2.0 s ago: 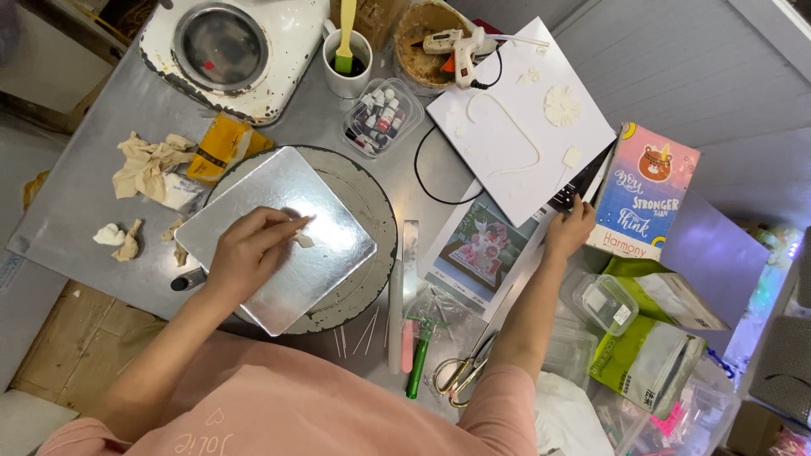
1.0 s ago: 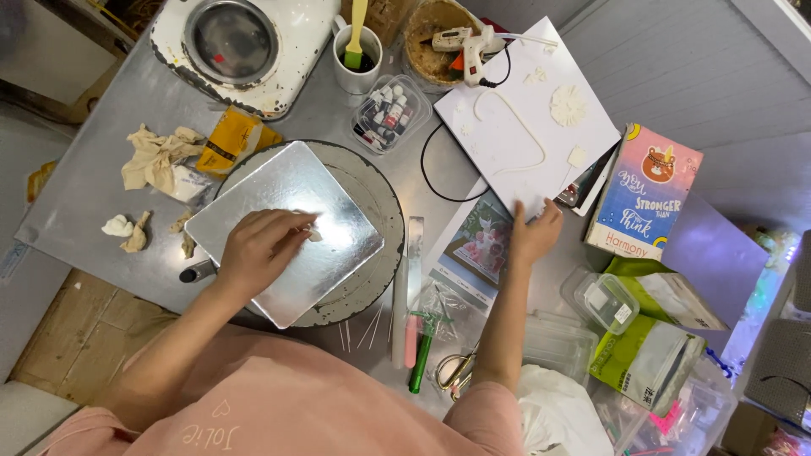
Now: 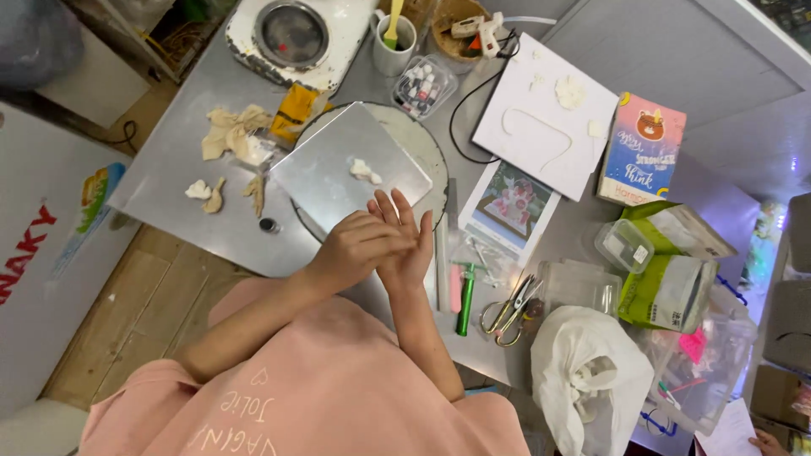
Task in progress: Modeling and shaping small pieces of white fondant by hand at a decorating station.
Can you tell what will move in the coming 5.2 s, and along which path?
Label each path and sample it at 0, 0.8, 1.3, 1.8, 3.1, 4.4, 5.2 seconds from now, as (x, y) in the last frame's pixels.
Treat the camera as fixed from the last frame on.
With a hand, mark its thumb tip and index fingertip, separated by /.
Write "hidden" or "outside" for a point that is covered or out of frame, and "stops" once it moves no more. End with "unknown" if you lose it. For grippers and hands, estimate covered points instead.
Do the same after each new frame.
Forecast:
left hand: (395, 249)/(406, 239) (370, 291)/(366, 268) (376, 294)/(373, 268) (374, 293)/(373, 265) (373, 277)/(377, 236) (375, 299)/(369, 244) (374, 306)/(372, 253)
right hand: (428, 212)/(393, 192) (445, 213)/(412, 186) (465, 221)/(436, 190) (462, 218)/(429, 187) (454, 211)/(418, 169) (467, 228)/(434, 172) (463, 228)/(430, 173)

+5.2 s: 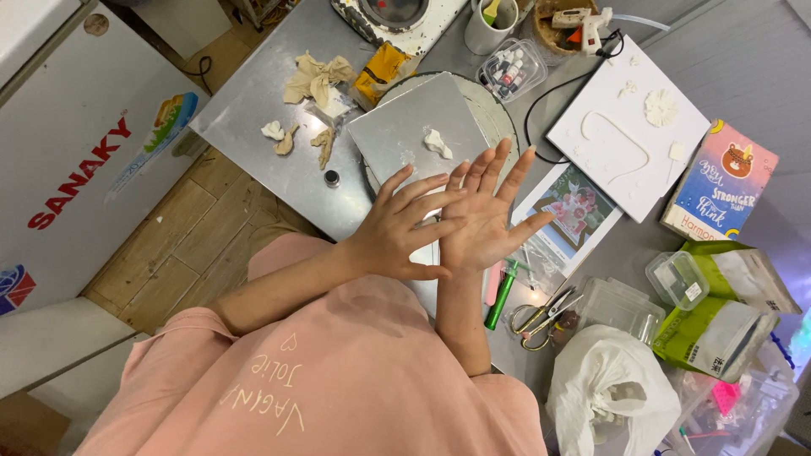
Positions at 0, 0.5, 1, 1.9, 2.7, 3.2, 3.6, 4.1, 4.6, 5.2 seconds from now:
tiny white fondant piece: hidden hidden hidden hidden hidden hidden (448, 171) (458, 191) (487, 204) hidden
left hand: (455, 274)/(461, 223) (457, 280)/(472, 224) (453, 280)/(463, 226) (454, 285)/(461, 229) (454, 284)/(456, 231) (452, 283)/(457, 230) (383, 182)/(442, 167) (390, 179)/(458, 188) (400, 183)/(434, 183) (411, 174)/(429, 176)
right hand: (555, 216)/(533, 154) (552, 217)/(528, 154) (563, 224)/(541, 159) (564, 228)/(544, 162) (562, 228)/(541, 161) (553, 221)/(528, 156) (529, 190)/(514, 151) (451, 195)/(465, 186) (487, 210)/(498, 210) (587, 207)/(596, 204)

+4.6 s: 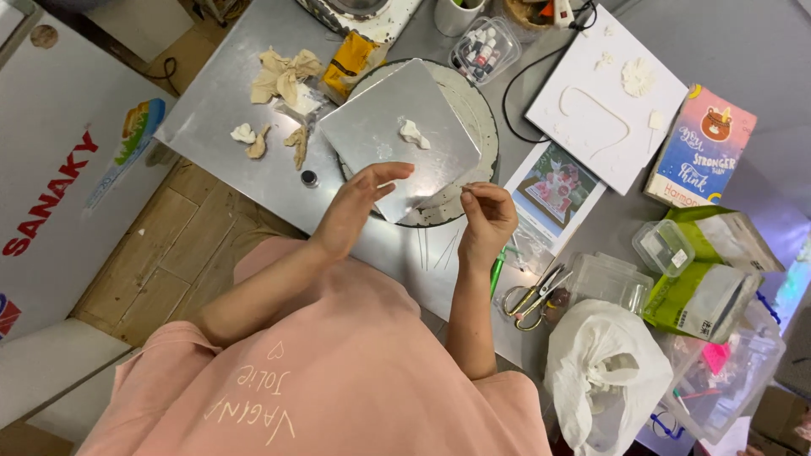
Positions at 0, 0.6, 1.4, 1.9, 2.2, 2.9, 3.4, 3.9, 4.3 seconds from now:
left hand: (367, 176)/(404, 173) (382, 165)/(402, 165) (424, 155)/(431, 153) (409, 139)/(417, 135) (400, 140)/(407, 136) (397, 154)/(397, 121) (389, 138)/(386, 118) (397, 126)/(388, 123) (400, 128)/(394, 121)
right hand: (464, 195)/(475, 194) (569, 181)/(578, 177) (599, 123)/(615, 116) (612, 124)/(633, 115) (624, 119)/(639, 112) (611, 166)/(598, 168) (536, 227)/(526, 227) (415, 164)/(424, 150) (399, 135)/(411, 111)

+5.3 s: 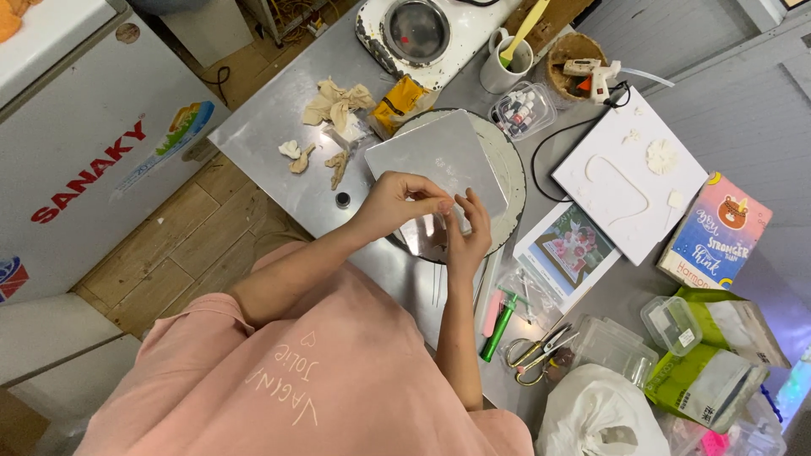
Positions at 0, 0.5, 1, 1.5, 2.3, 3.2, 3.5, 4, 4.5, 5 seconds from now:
white fondant lump: (451, 208) (458, 229) (448, 210) (454, 205) (443, 199) stops
left hand: (444, 202)/(451, 200) (455, 231)/(447, 222) (447, 227)/(450, 222) (442, 213)/(437, 211) (430, 220)/(426, 213) (458, 248)/(473, 235) (464, 252)/(475, 236) (462, 251)/(474, 233) (459, 280)/(479, 263) (463, 299)/(492, 269)
right hand: (448, 209)/(458, 197) (473, 231)/(458, 225) (456, 228)/(450, 226) (470, 217)/(466, 220) (449, 205)/(455, 195) (518, 229)/(491, 191) (520, 230)/(495, 191) (518, 228)/(491, 190) (556, 237)/(540, 198) (560, 240)/(543, 198)

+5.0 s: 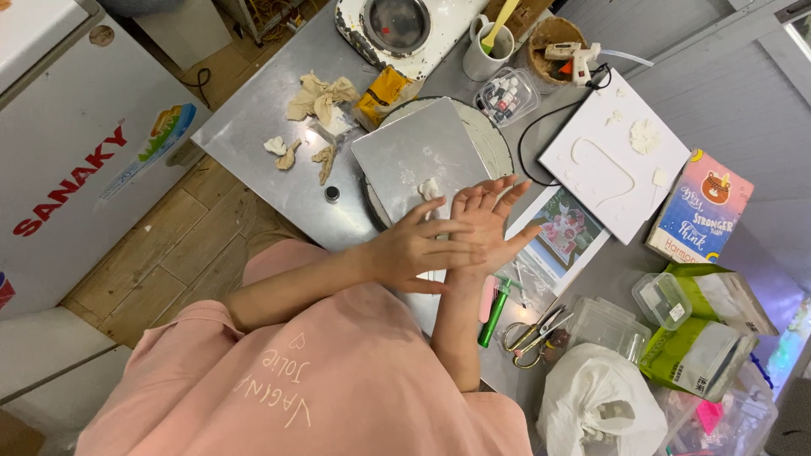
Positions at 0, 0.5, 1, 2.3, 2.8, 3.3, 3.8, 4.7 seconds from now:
left hand: (453, 289)/(480, 258) (448, 292)/(473, 253) (454, 293)/(473, 242) (457, 300)/(477, 245) (458, 302)/(479, 246) (458, 302)/(477, 250) (452, 298)/(469, 249) (395, 184)/(459, 183)
right hand: (546, 225)/(527, 185) (558, 234)/(544, 189) (571, 243)/(557, 192) (578, 251)/(566, 196) (577, 254)/(563, 196) (571, 253)/(553, 196) (563, 247)/(542, 192) (459, 223)/(474, 219)

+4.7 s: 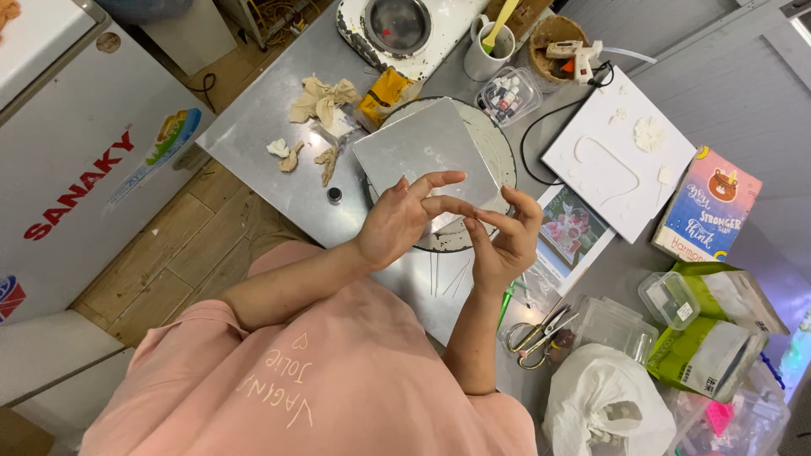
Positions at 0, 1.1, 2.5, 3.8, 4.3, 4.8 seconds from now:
left hand: (400, 178)/(464, 177) (409, 139)/(436, 144) (407, 167)/(405, 164) (410, 177)/(406, 172) (420, 207)/(418, 192) (424, 212)/(424, 200)
right hand: (464, 218)/(479, 214) (606, 175)/(610, 177) (490, 226)/(499, 225) (441, 202)/(452, 200) (426, 211)/(434, 190) (429, 207)/(447, 183)

